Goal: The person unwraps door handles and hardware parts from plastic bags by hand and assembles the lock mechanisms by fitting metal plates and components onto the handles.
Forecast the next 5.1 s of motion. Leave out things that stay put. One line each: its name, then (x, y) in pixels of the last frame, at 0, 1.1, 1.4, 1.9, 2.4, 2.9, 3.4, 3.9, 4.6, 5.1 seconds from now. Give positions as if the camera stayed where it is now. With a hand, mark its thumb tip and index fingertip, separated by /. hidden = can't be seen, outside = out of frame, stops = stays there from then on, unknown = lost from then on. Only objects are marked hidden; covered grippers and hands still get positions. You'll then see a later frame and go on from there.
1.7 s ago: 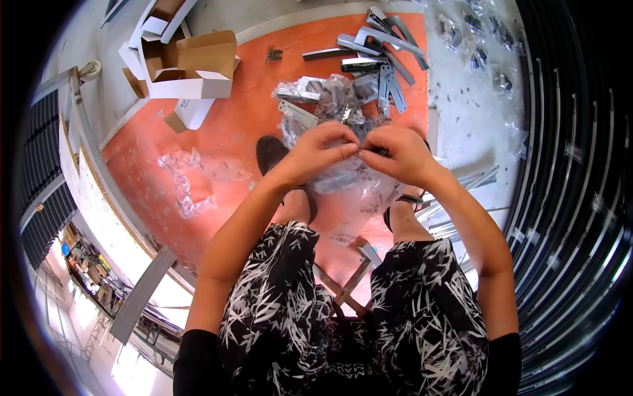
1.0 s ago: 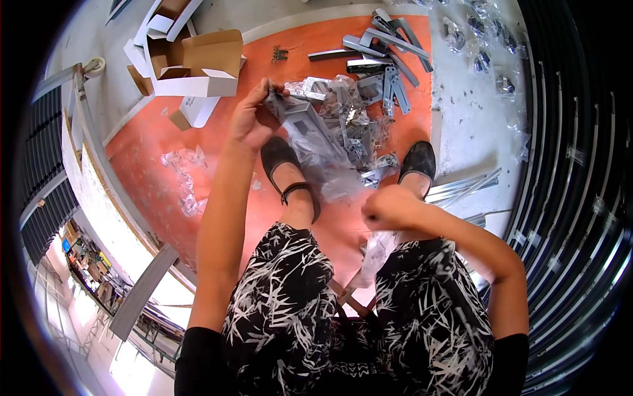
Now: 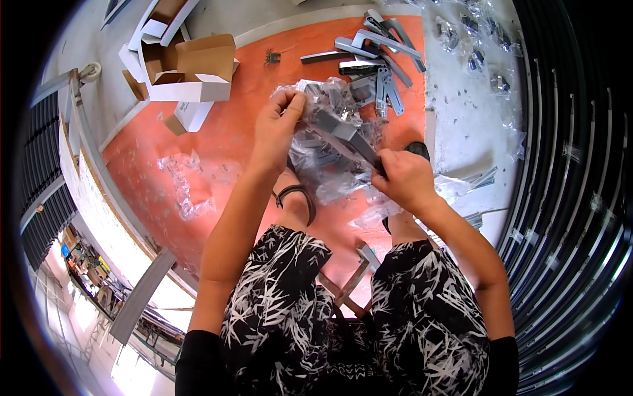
grey metal door handle: (341, 134) (329, 48) stops
grey metal door handle: hidden hidden hidden (302, 161) (324, 165) (329, 165) (335, 176) stops
bunch of clear plastic bags: (371, 198) (380, 176) (374, 228) (368, 236) (359, 212) (357, 203) (379, 209) (358, 203) (387, 203) (382, 202)
left hand: (301, 95)/(307, 97) (363, 166)/(362, 173) (363, 205)/(355, 199) (291, 132)/(289, 128) (306, 124)/(317, 127) (333, 128)/(338, 120) (338, 155)/(341, 143) (331, 133)/(336, 133) (326, 140)/(333, 141) (354, 149)/(354, 145)
right hand: (376, 170)/(387, 165) (377, 141)/(375, 132) (369, 203)/(366, 182) (364, 206)/(359, 188) (355, 176)/(351, 165) (329, 157)/(335, 142) (357, 159)/(356, 158) (337, 155)/(342, 144) (361, 151)/(363, 154) (356, 164)/(357, 158)

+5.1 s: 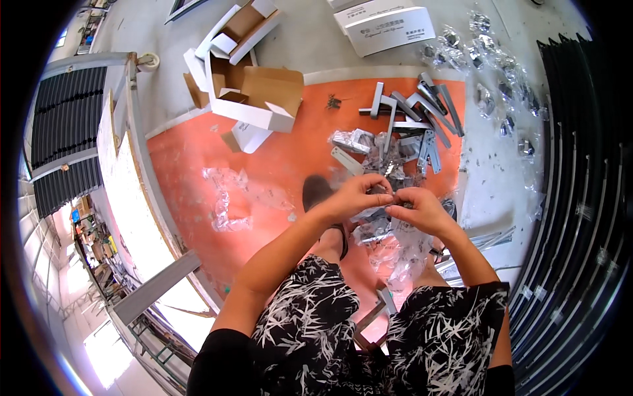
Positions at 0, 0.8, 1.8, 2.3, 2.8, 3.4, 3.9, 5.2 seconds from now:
grey metal door handle: (374, 220) (353, 181) (370, 188) (386, 186) (380, 189) (410, 116) (436, 99) (436, 99)
bunch of clear plastic bags: (408, 247) (404, 231) (391, 247) (398, 248) (394, 249) (397, 207) (461, 220) (423, 256)
left hand: (390, 198)/(390, 194) (323, 136)/(329, 142) (344, 139)/(352, 143) (352, 147)/(359, 152) (349, 149)/(355, 152) (379, 180)/(382, 185) (364, 162)/(358, 156) (393, 195)/(399, 177)
right hand: (390, 211)/(391, 207) (373, 278)/(377, 272) (388, 222)/(400, 211) (409, 213)/(421, 203) (399, 224)/(412, 215) (410, 146)/(401, 148) (442, 162)/(434, 161) (405, 200)/(422, 196)

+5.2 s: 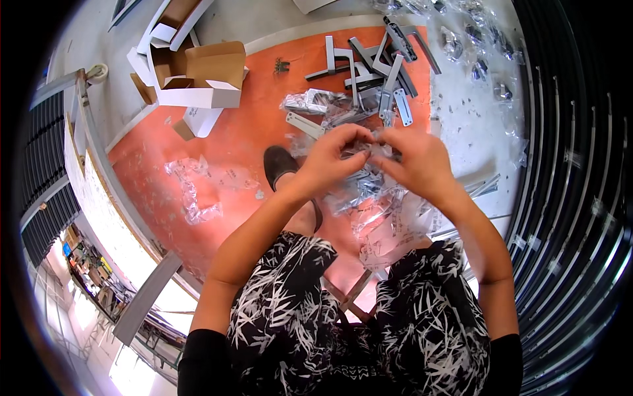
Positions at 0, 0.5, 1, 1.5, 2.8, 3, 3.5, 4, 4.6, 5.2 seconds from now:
grey metal door handle: (364, 176) (361, 174) (364, 176) (356, 154) (345, 133) (346, 137) (354, 136) (347, 147) (362, 93) (357, 68)
bunch of clear plastic bags: (405, 218) (398, 216) (407, 209) (393, 219) (379, 212) (376, 216) (373, 213) (375, 213) (361, 184) (411, 200)
left hand: (362, 153)/(367, 133) (356, 151)/(353, 125) (371, 153)/(370, 146) (337, 106)/(338, 109) (297, 102)/(311, 103) (304, 106)/(314, 108) (309, 110)/(320, 110) (303, 105)/(316, 108) (372, 166)/(374, 153) (329, 119)/(319, 108)
right hand: (376, 157)/(395, 151) (369, 154)/(368, 134) (380, 154)/(387, 147) (366, 173)/(382, 175) (371, 172)/(381, 156) (375, 177)/(385, 161) (374, 179)/(385, 167) (372, 183)/(379, 165) (370, 118)/(364, 118) (422, 171)/(418, 155)

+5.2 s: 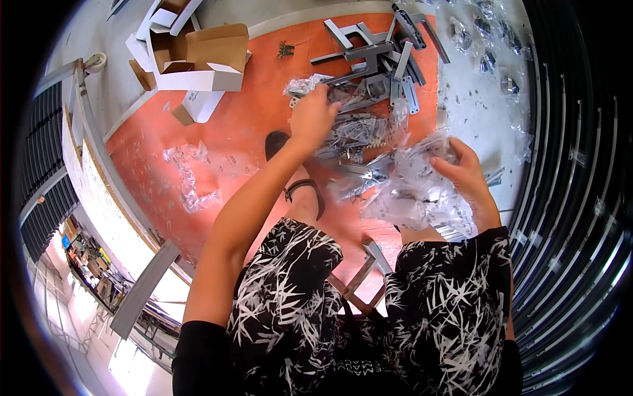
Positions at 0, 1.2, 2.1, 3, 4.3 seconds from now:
grey metal door handle: (346, 97) (370, 174) (343, 135) (365, 118) (362, 72)
bunch of clear plastic bags: (420, 190) (413, 212) (372, 202) (369, 203) (416, 212)
left hand: (338, 104)/(327, 93) (381, 148)/(378, 150) (298, 61)/(312, 71) (325, 88)/(329, 91) (351, 134)/(348, 113)
right hand: (432, 161)/(429, 144) (385, 161)/(397, 162) (355, 163)/(364, 134) (375, 161)/(386, 148) (435, 196)/(436, 188)

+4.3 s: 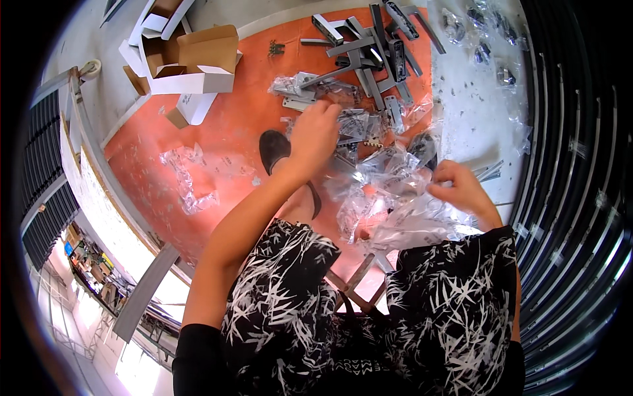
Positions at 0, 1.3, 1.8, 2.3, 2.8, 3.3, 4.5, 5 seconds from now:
grey metal door handle: (354, 126) (359, 156) (358, 157) (362, 164) (351, 135) (343, 126) (389, 70) (361, 52)
bunch of clear plastic bags: (410, 208) (370, 190) (372, 187) (374, 198) (376, 188) (372, 201) (415, 192) (391, 162)
left hand: (342, 132)/(338, 111) (367, 125)/(366, 125) (364, 117)/(369, 125) (375, 128)/(372, 132) (264, 115)/(272, 121) (304, 89)/(331, 96) (335, 95)/(338, 97) (349, 144)/(351, 140)
right hand: (430, 192)/(430, 183) (371, 135)/(383, 135) (369, 135)/(386, 142) (375, 147)/(387, 152) (406, 146)/(418, 156) (396, 154)/(400, 151) (412, 142)/(401, 151) (417, 120)/(406, 125)

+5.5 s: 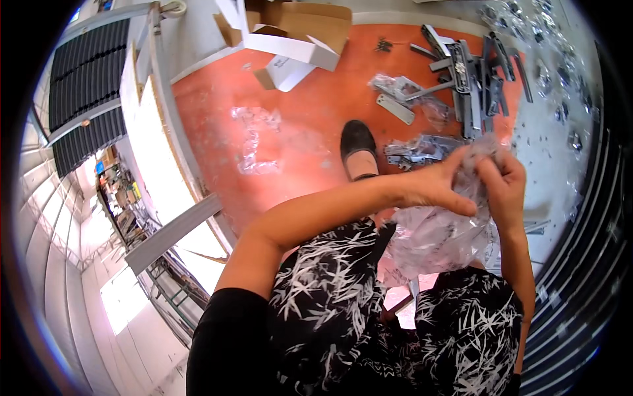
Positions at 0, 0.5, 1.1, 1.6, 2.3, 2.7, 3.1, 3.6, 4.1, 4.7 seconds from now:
grey metal door handle: hidden hidden (425, 192) (425, 192) (424, 189) (426, 203) (438, 188) (438, 176) (430, 185) (392, 130)
bunch of clear plastic bags: (445, 218) (377, 153) (256, 120) stops
clear plastic bag: hidden (450, 189) (450, 189) (465, 189) (388, 118) (341, 109) stops
left hand: (475, 223)/(484, 163) (373, 144)/(376, 125) (228, 126)/(206, 139) (364, 138)/(367, 125) (352, 133)/(356, 112) (369, 157)/(366, 138) (425, 156)/(427, 147) (436, 168)/(433, 161) (449, 177)/(448, 175) (362, 79)/(367, 83)
right hand: (477, 166)/(472, 172) (470, 149)/(461, 131) (496, 202)/(498, 190) (469, 208)/(482, 182) (449, 192)/(448, 174) (455, 224)/(455, 198) (451, 225)/(434, 199) (460, 173)/(463, 164) (455, 184)/(460, 184) (422, 268)/(428, 261)

